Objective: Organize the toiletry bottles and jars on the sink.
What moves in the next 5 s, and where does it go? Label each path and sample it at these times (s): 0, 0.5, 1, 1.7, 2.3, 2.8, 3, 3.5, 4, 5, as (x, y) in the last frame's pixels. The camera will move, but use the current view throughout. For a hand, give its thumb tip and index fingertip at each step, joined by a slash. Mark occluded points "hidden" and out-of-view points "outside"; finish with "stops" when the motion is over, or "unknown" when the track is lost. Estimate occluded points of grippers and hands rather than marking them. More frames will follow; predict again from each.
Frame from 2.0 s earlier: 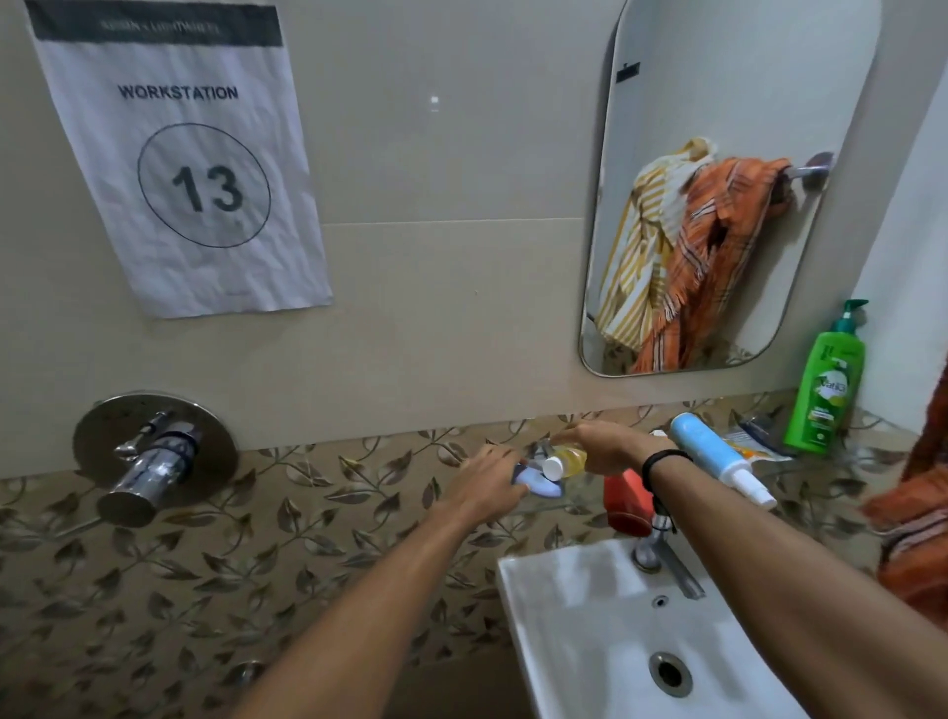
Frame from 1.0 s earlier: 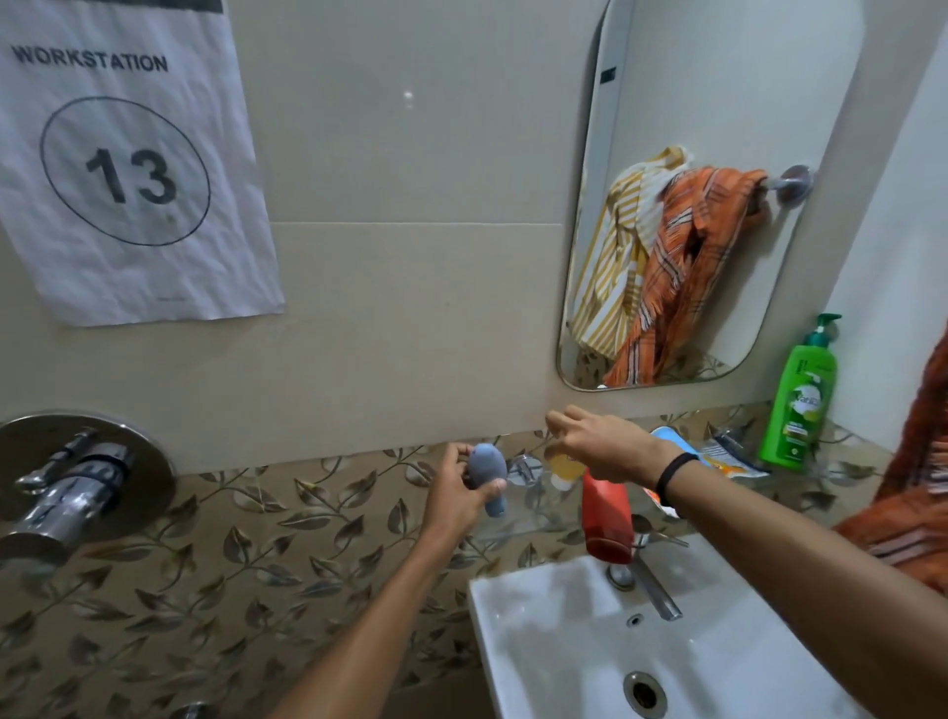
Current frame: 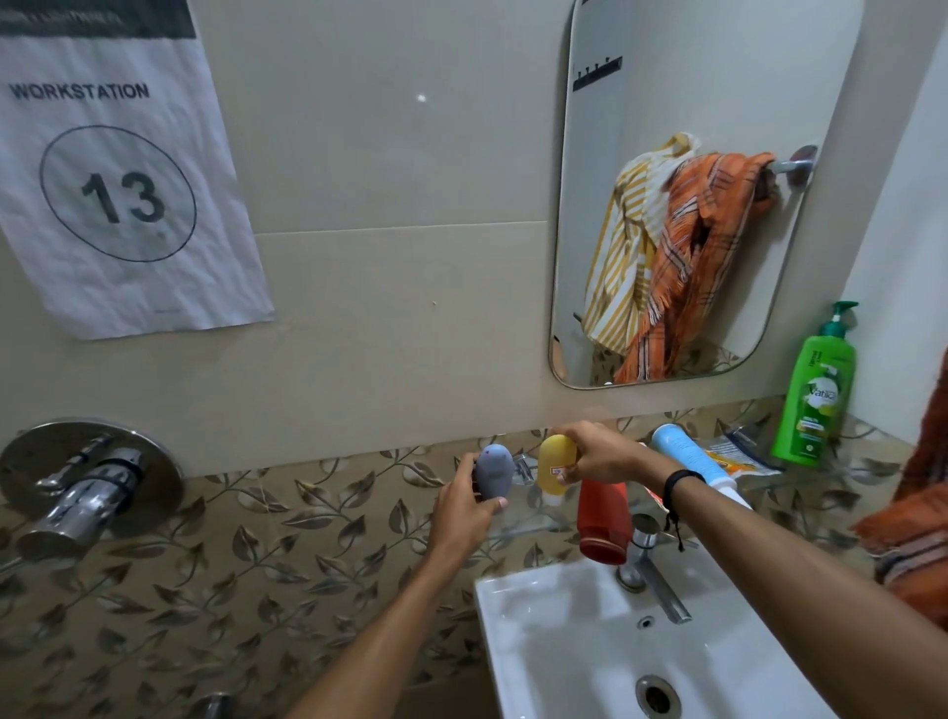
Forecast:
red shampoo bottle: (603, 520) (603, 520) (604, 500) (633, 451) (626, 435) stops
light blue pump bottle: (692, 460) (692, 460) (692, 460) (692, 460) (692, 460) (692, 460) (698, 464) (705, 463) (715, 435) (702, 424)
left hand: (505, 504)/(491, 465) (492, 489)/(481, 461) (553, 541)/(570, 523) (633, 525)/(644, 485) (645, 512)/(628, 465) (645, 523)/(632, 481) (644, 521)/(632, 479) (642, 541)/(658, 526) (724, 481)/(699, 432) (704, 465)/(673, 421)
right hand: (557, 481)/(550, 445) (622, 471)/(605, 451) (610, 571)/(582, 518) (643, 419)/(631, 391) (637, 399)/(620, 377) (690, 427)/(690, 391) (729, 474)/(727, 446) (745, 511)/(746, 481) (740, 409)/(739, 375) (731, 398)/(750, 357)

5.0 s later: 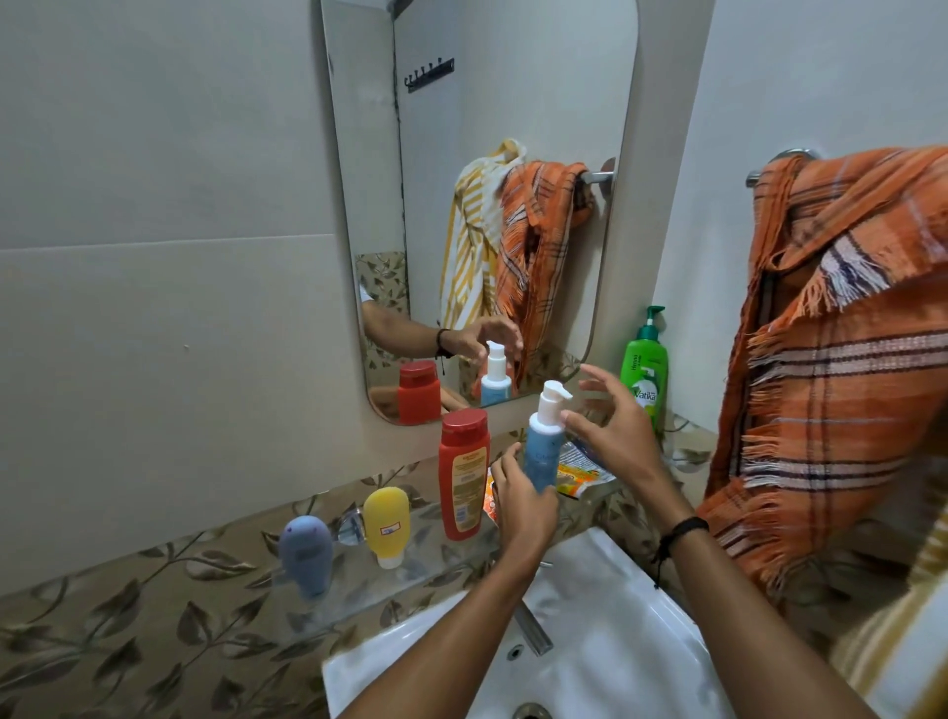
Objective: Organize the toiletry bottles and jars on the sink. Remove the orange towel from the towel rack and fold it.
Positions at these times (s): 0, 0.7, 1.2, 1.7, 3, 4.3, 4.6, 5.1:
light blue pump bottle: (544, 443) (546, 440) (548, 439) (552, 438) (557, 442) (557, 442) (559, 430) (551, 433)
green pump bottle: (644, 377) (641, 383) (642, 383) (641, 391) (690, 390) stops
left hand: (547, 488)/(516, 444) (546, 484)/(523, 445) (547, 483)/(524, 444) (552, 482)/(527, 444) (624, 527)/(632, 511) (613, 472)/(601, 442) (578, 453)/(528, 423) (572, 463)/(530, 434)
right hand: (564, 418)/(577, 373) (603, 434)/(664, 405) (606, 440)/(668, 405) (603, 451)/(652, 418) (773, 430)/(820, 412) (784, 439)/(801, 433) stops

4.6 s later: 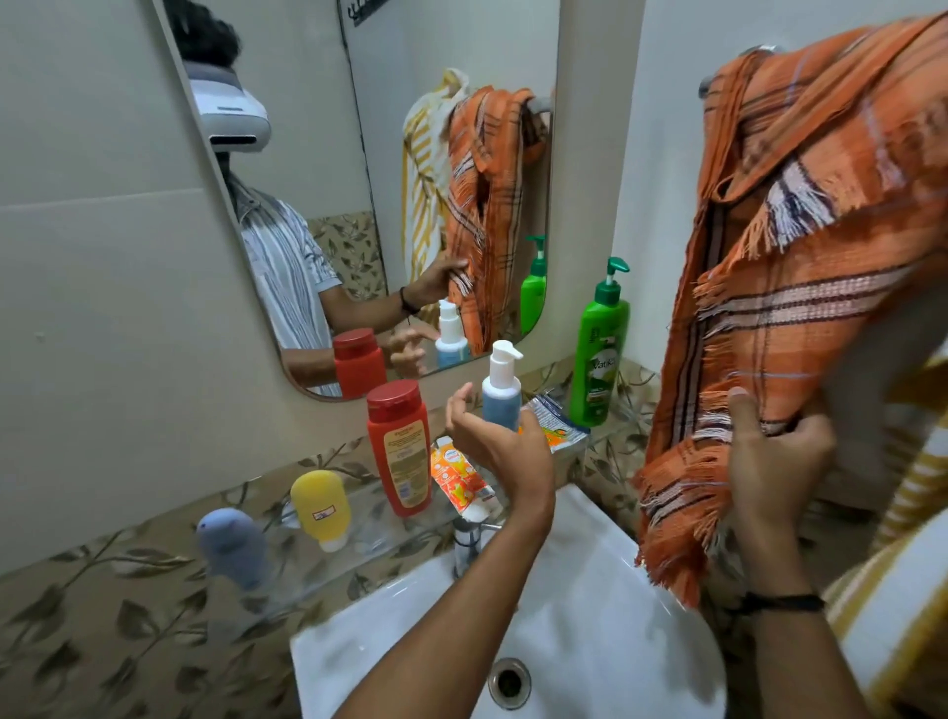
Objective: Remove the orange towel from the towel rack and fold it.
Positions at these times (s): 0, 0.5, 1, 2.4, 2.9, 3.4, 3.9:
light blue pump bottle: (501, 396) (499, 399) (502, 416) stops
orange plaid towel: (785, 282) (794, 289) (802, 297) hidden (824, 433) (836, 442) outside
left hand: (527, 418)/(470, 390) (525, 428)/(479, 400) (621, 437)/(593, 400) unknown
right hand: (740, 388)/(761, 383) (740, 390)/(757, 389) (739, 412)/(748, 409) unknown

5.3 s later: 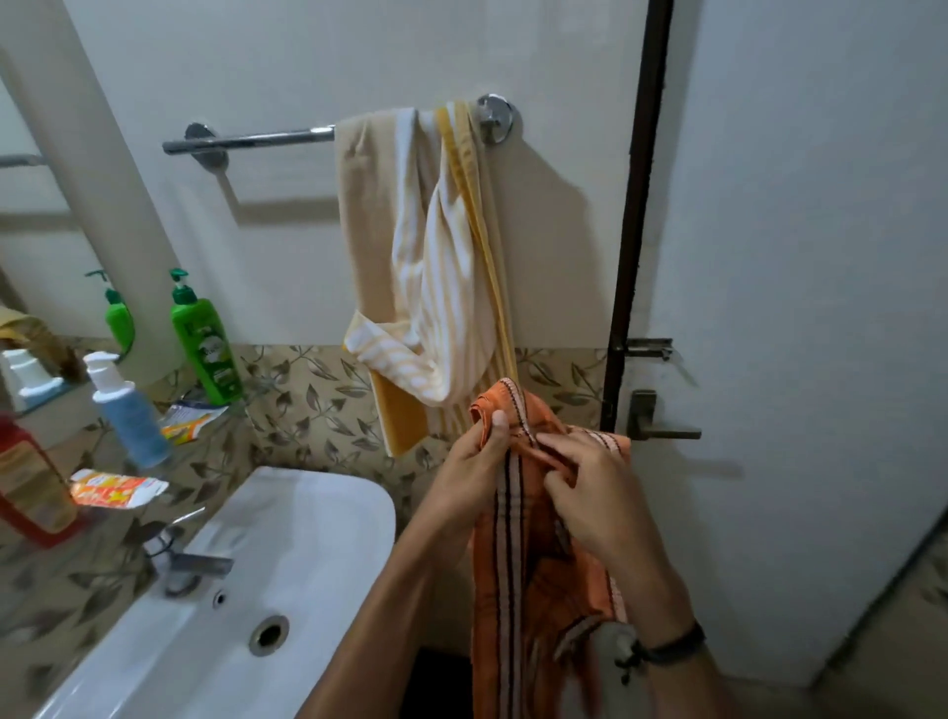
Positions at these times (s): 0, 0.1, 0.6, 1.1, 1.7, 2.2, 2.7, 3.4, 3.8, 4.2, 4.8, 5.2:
orange plaid towel: (536, 556) (548, 573) (568, 617) (565, 620) (589, 673) (576, 678) (547, 633) (590, 614) (603, 622) (608, 631) (565, 626) (573, 599)
left hand: (506, 409)/(538, 421) (513, 427)/(546, 442) (514, 519)/(538, 517) (500, 531)/(522, 532) (569, 598)/(557, 543) (559, 572)/(576, 565) (534, 565)/(552, 559) (484, 588)/(496, 587) (576, 645)/(561, 610) (585, 513)/(601, 507) (594, 520)/(612, 528) (530, 550)/(534, 552)
right hand: (550, 468)/(532, 424) (574, 458)/(545, 456) (665, 477)/(643, 479) (697, 497)/(684, 531) (621, 508)/(616, 528) (591, 584)/(586, 606) (605, 614)/(575, 631) (608, 539)/(627, 485) (636, 556)/(624, 487) (618, 556)/(620, 516) (583, 552)/(589, 496) (663, 488)/(647, 488)

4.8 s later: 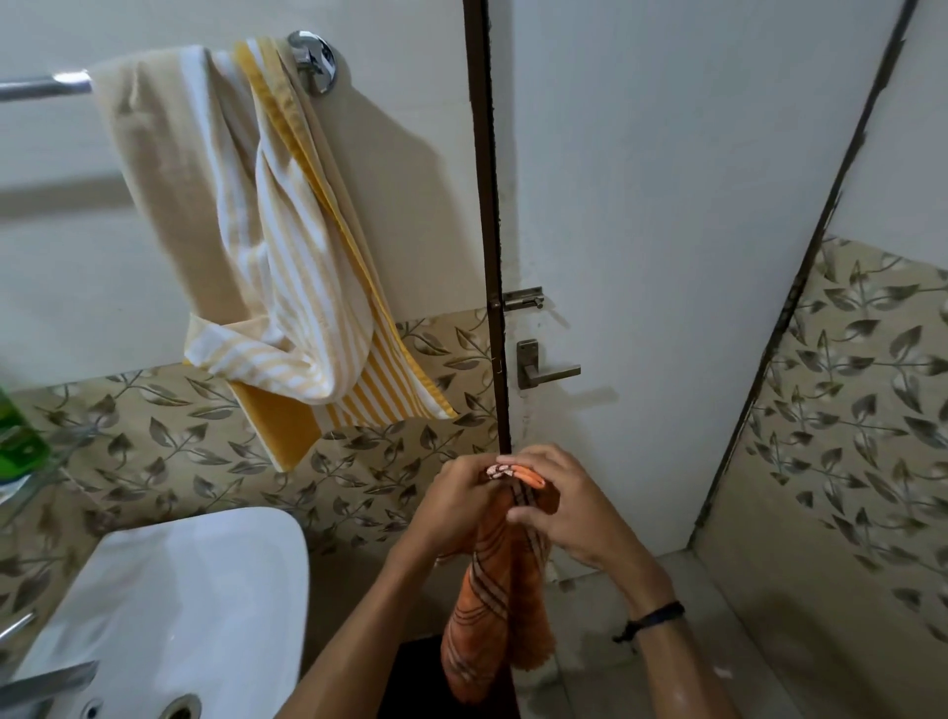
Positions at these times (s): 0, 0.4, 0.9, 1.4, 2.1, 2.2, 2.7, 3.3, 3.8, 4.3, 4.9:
orange plaid towel: (501, 586) (501, 557) (556, 542) (523, 573) (514, 565) (514, 563) (493, 560) (500, 550) (517, 533) (501, 537) (508, 531)
left hand: (504, 475)/(522, 477) (450, 524)/(454, 524) (414, 475)/(415, 479) (434, 505)/(432, 522) (488, 470)/(502, 477) (486, 474)/(502, 481) (479, 474)/(489, 475) (464, 466)/(456, 444) (460, 450)/(466, 441) (457, 429)/(472, 438) (461, 399)/(448, 366)
right hand: (502, 510)/(496, 454) (560, 426)/(546, 431) (623, 411)/(614, 413) (584, 487)/(585, 502) (504, 467)/(502, 470) (502, 467)/(499, 466) (488, 473)/(484, 453) (502, 472)/(493, 462) (536, 468)/(525, 462) (547, 446)/(539, 438) (517, 416)/(514, 407)

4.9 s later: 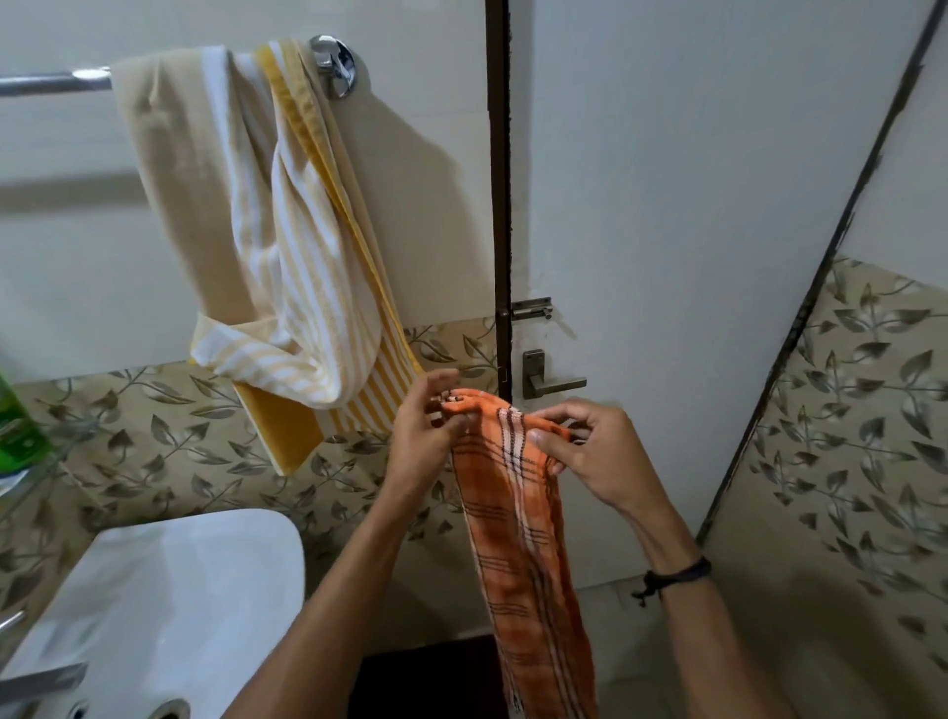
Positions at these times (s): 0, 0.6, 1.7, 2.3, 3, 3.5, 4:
orange plaid towel: (518, 549) (528, 505) (530, 574) (520, 558) (521, 545) (486, 547) (495, 537)
left hand: (475, 412)/(463, 378) (508, 447)/(526, 432) (488, 482)/(502, 486) (468, 470)/(445, 446) (466, 469)/(455, 423) (460, 472)/(451, 429) (444, 459)/(429, 415)
right hand: (532, 432)/(530, 422) (554, 378)/(559, 378) (569, 476)/(562, 462) (562, 472)/(571, 461) (578, 460)/(594, 431) (547, 461)/(565, 432) (542, 444)/(557, 421)

